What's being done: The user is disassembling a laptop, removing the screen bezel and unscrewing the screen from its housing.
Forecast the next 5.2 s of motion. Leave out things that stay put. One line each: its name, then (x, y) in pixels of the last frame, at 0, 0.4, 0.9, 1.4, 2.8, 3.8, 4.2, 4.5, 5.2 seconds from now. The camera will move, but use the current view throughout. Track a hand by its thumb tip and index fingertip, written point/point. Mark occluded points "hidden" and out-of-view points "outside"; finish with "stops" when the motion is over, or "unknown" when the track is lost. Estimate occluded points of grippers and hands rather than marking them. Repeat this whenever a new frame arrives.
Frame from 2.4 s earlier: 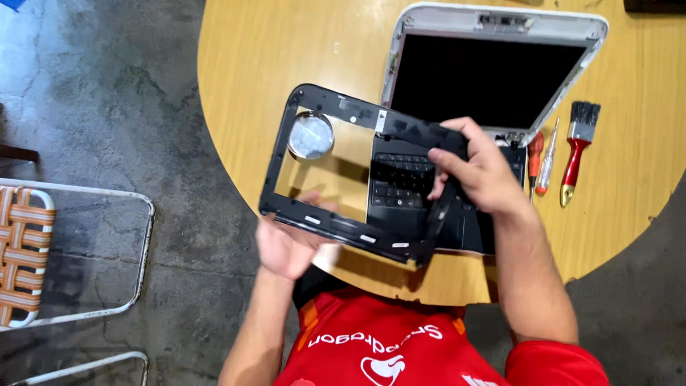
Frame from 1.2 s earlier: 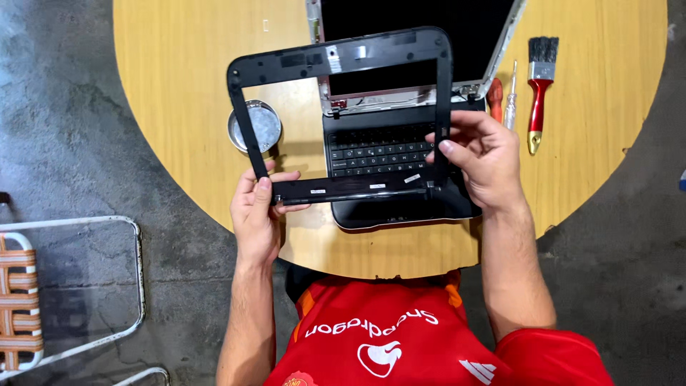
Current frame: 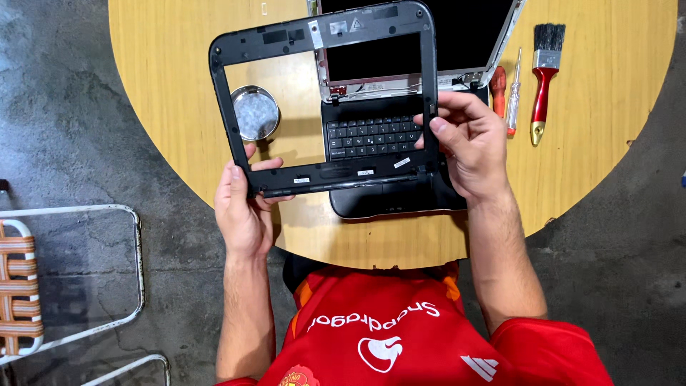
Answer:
black plastic screen bezel: (327, 104) (318, 106) (301, 101) (303, 91) (292, 118) (218, 101) (193, 75) (185, 65) outside
left hand: (235, 170)/(250, 148) (222, 181)/(242, 156) (211, 192)/(216, 166) (215, 197)/(222, 165) (215, 213)/(224, 175) (155, 202)/(170, 172) (130, 172)/(148, 149) (119, 156)/(137, 137) outside
right hand: (434, 119)/(436, 94) (423, 121)/(426, 97) (391, 160)/(401, 100) (401, 171)/(411, 155) (389, 185)/(399, 168) (323, 155)/(327, 142) (309, 118)/(319, 103) (294, 118)/(322, 84) (313, 132)/(314, 128)

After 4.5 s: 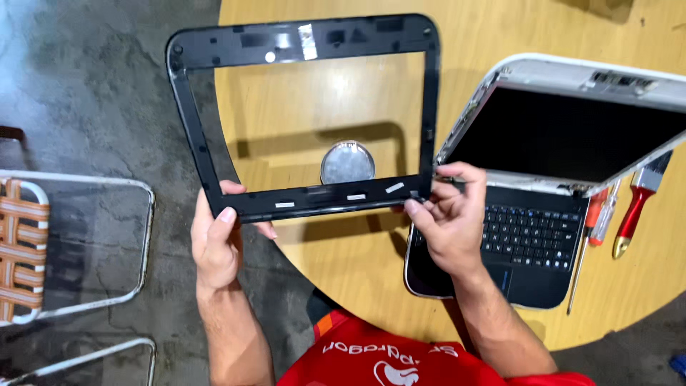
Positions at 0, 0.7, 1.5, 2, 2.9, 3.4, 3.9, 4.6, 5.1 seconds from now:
black plastic screen bezel: (309, 120) outside outside stops
small black and white laptop: (517, 184) (517, 184) (517, 184) (517, 184) (517, 184) (523, 176) (518, 173) (510, 167) (519, 172)
left hand: (229, 210)/(242, 185) (241, 28)/(257, 16) (317, 39)/(320, 2) (390, 172)/(391, 132) (460, 227)/(441, 181) (482, 90)/(479, 87) (481, 105)/(489, 86) (475, 118)/(458, 102) (478, 174)/(447, 128)
right hand: (410, 201)/(447, 172) (416, 210)/(417, 204) (407, 213)/(407, 209) (521, 243)/(523, 242) (548, 271)/(586, 245) (559, 277)/(585, 251) (666, 225)/outside outside outside

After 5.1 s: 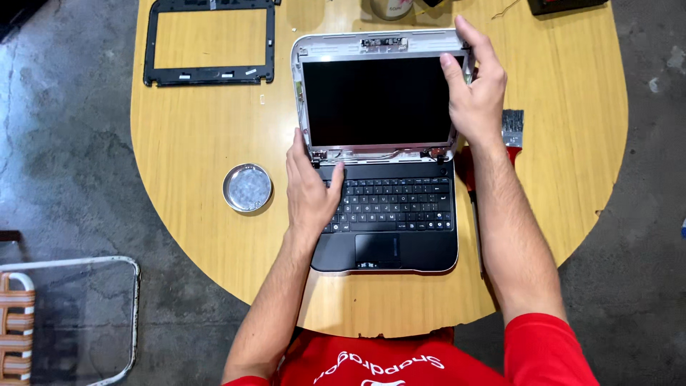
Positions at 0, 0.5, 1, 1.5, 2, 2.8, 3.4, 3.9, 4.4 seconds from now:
long orange-handled screwdriver: (471, 188) (471, 188) (471, 188) (471, 188) (471, 188) (476, 201) (538, 233) (512, 220) (514, 222)
left hand: (339, 163)/(296, 132) (338, 164)/(298, 128) (339, 166)/(298, 124) (336, 165)/(296, 123) (340, 169)/(302, 125) (452, 210)/(456, 197) (542, 251)/(565, 229) (514, 236)/(541, 228) (514, 236)/(541, 230)
right hand: (445, 56)/(459, 21) (411, 47)/(418, 34) (407, 40)/(408, 39) (418, 40)/(421, 42) (509, 162)/(507, 167) (473, 223)/(481, 229) (489, 194)/(496, 187) (479, 185)/(480, 179) (477, 188)/(479, 183)

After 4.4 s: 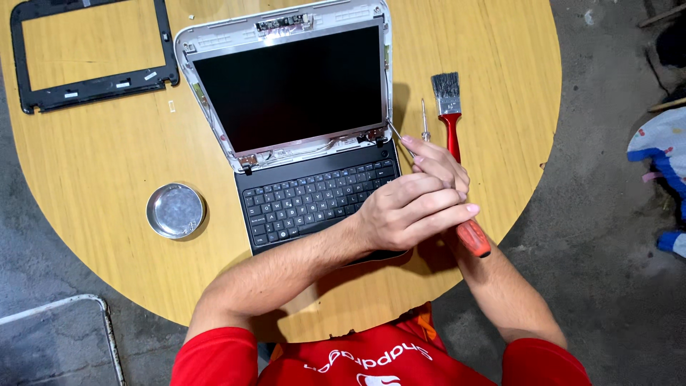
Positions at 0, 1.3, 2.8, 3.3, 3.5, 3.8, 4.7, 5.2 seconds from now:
long orange-handled screwdriver: (448, 202) (451, 202) (447, 175) (446, 203) (442, 206) (443, 219) (461, 220) (426, 218)
left hand: (449, 218)/(474, 207) (446, 217)/(471, 204) (424, 159)/(426, 151) (412, 150)/(400, 159) (409, 158)/(413, 154) (401, 149)/(410, 151) (374, 144)/(379, 141) (376, 180)/(377, 173)
right hand: (411, 168)/(413, 162) (413, 168)/(414, 159) (474, 242)/(488, 238) (401, 162)/(412, 165) (401, 162)/(417, 168) (400, 163)/(410, 169) (420, 156)/(410, 150) (402, 157)/(412, 160)

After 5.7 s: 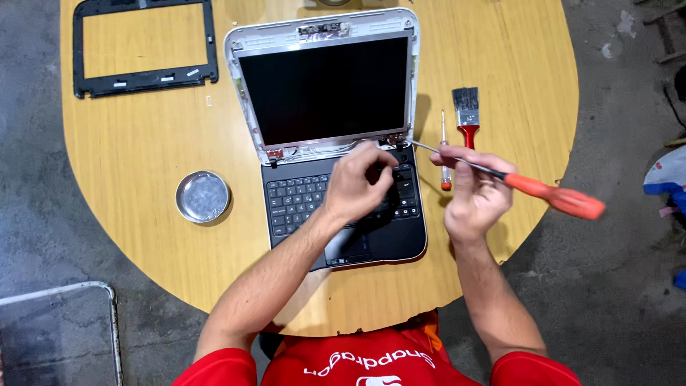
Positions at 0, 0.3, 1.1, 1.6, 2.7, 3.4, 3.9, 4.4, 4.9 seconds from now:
long orange-handled screwdriver: (502, 176) (475, 164) (356, 167) (318, 172) (328, 176) (373, 202) (499, 161) (511, 149) (558, 90)
tiny screw: (411, 140) (359, 175) (260, 204) hidden hidden hidden hidden hidden hidden
left hand: (387, 170)/(392, 165) (357, 190)/(361, 175) (253, 209)/(255, 198) (174, 187)/(171, 189) (189, 193)/(158, 170) (171, 178)/(164, 176) unknown
right hand: (462, 159)/(468, 160) (444, 168)/(452, 162) (329, 176)/(338, 168) (296, 183)/(300, 177) (303, 190)/(309, 182) (342, 181)/(345, 178) (473, 144)/(463, 127) (491, 134)/(482, 118) (519, 79)/(507, 55)

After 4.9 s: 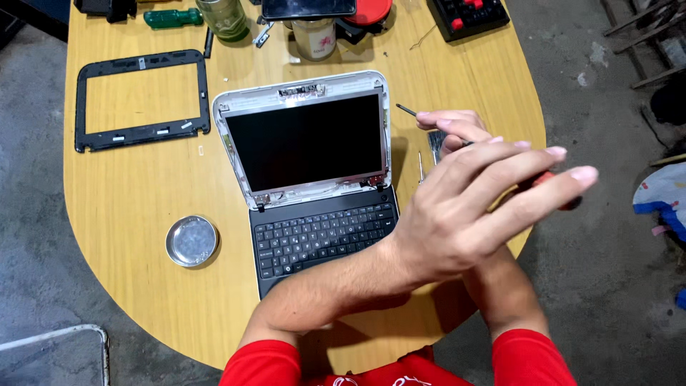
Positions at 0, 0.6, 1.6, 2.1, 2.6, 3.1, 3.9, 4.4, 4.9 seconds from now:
long orange-handled screwdriver: (493, 155) (460, 131) (434, 125) (427, 130) (431, 126) (425, 128) (448, 120) (435, 118) (434, 134)
left hand: (529, 195)/(580, 172) (497, 151)/(530, 141) (442, 117)/(459, 106) (406, 138)/(413, 98) (355, 81)/(367, 71) (360, 81)/(367, 73) (371, 90)/(366, 71) (392, 98)/(396, 96) (399, 100)/(388, 103)
right hand: (465, 141)/(455, 120) (425, 126)/(416, 113) (518, 111)/(514, 105) (464, 170)/(474, 165) (448, 161)/(485, 146) (467, 160)/(464, 164) (509, 140)/(490, 156) (471, 154)/(445, 163) (400, 130)/(410, 109)

